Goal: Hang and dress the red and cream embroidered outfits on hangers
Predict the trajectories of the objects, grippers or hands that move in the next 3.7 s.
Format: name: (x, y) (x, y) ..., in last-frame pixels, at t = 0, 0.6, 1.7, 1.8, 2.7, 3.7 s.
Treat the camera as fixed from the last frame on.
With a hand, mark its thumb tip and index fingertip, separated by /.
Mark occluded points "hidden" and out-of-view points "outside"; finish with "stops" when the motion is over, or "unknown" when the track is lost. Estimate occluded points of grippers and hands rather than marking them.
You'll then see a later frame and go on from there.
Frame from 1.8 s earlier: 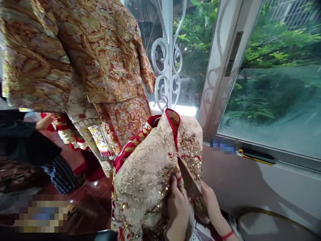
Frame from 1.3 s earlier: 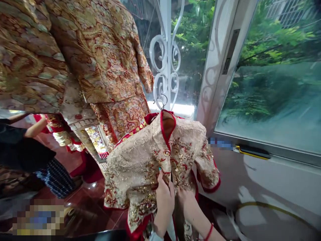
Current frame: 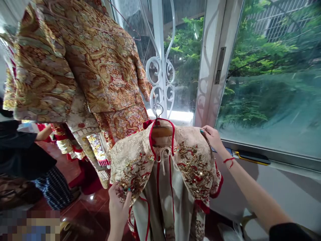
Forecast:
cream embroidered jacket with red trim: (163, 167) (166, 168) (165, 170) (165, 171) (160, 182) (163, 170)
left hand: (129, 190)/(119, 183) (117, 200)/(114, 187) (145, 215)/(147, 203) (143, 224)/(143, 209) (162, 240)/(162, 211) (182, 211)/(178, 190)
right hand: (199, 131)/(199, 134) (185, 143)/(182, 133) (148, 161)/(150, 154) (148, 157)/(150, 157) (152, 136)/(152, 137) (151, 135)/(152, 138)

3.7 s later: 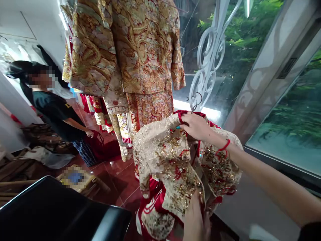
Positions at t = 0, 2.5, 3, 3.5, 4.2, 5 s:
cream embroidered jacket with red trim: (185, 164) (177, 148) (183, 146) (180, 150) (180, 153) (169, 159)
right hand: (180, 124)/(181, 128) (214, 170)/(225, 164) (237, 187)/(232, 189) (208, 178)/(203, 172) (219, 131)/(219, 128) (213, 133)/(215, 124)

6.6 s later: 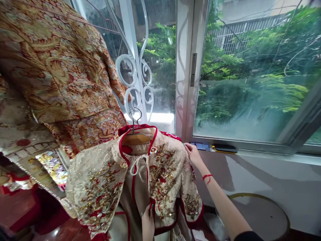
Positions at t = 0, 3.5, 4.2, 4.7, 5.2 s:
cream embroidered jacket with red trim: (138, 182) (152, 182) (154, 185) stops
left hand: (152, 207)/(154, 206) outside outside outside outside
right hand: (182, 148)/(179, 148) outside/(163, 232) outside outside outside/(165, 238)

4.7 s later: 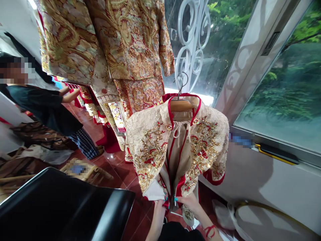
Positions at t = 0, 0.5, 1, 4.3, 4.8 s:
left hand: (165, 199)/(163, 195) (160, 198)/(158, 198) (162, 197)/(160, 195) (169, 195)/(167, 203) (166, 206)/(166, 201)
right hand: (176, 199)/(178, 191) (175, 197)/(178, 187) (176, 196)/(178, 186) (172, 194)/(171, 197) (173, 195)/(175, 204)

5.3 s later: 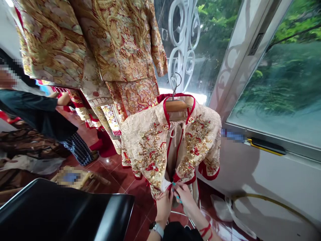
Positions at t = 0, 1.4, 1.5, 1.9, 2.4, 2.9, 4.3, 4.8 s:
left hand: (173, 191)/(171, 190) (179, 195)/(182, 187) (169, 196)/(174, 189) (167, 183)/(169, 182) (168, 183)/(170, 181) (170, 177)/(169, 179) (133, 150)/(133, 149) (120, 131)/(121, 131)

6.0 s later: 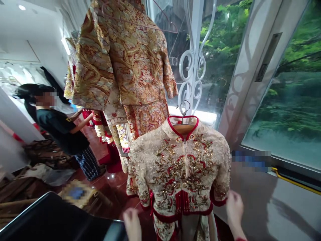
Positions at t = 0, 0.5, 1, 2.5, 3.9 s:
cream embroidered jacket with red trim: (182, 171) (190, 174) (185, 171) (182, 165) (175, 165)
left hand: (135, 200)/(135, 205) (151, 210)/(150, 212) (133, 173)/(128, 166) (147, 140)/(147, 139) (151, 208)/(155, 210)

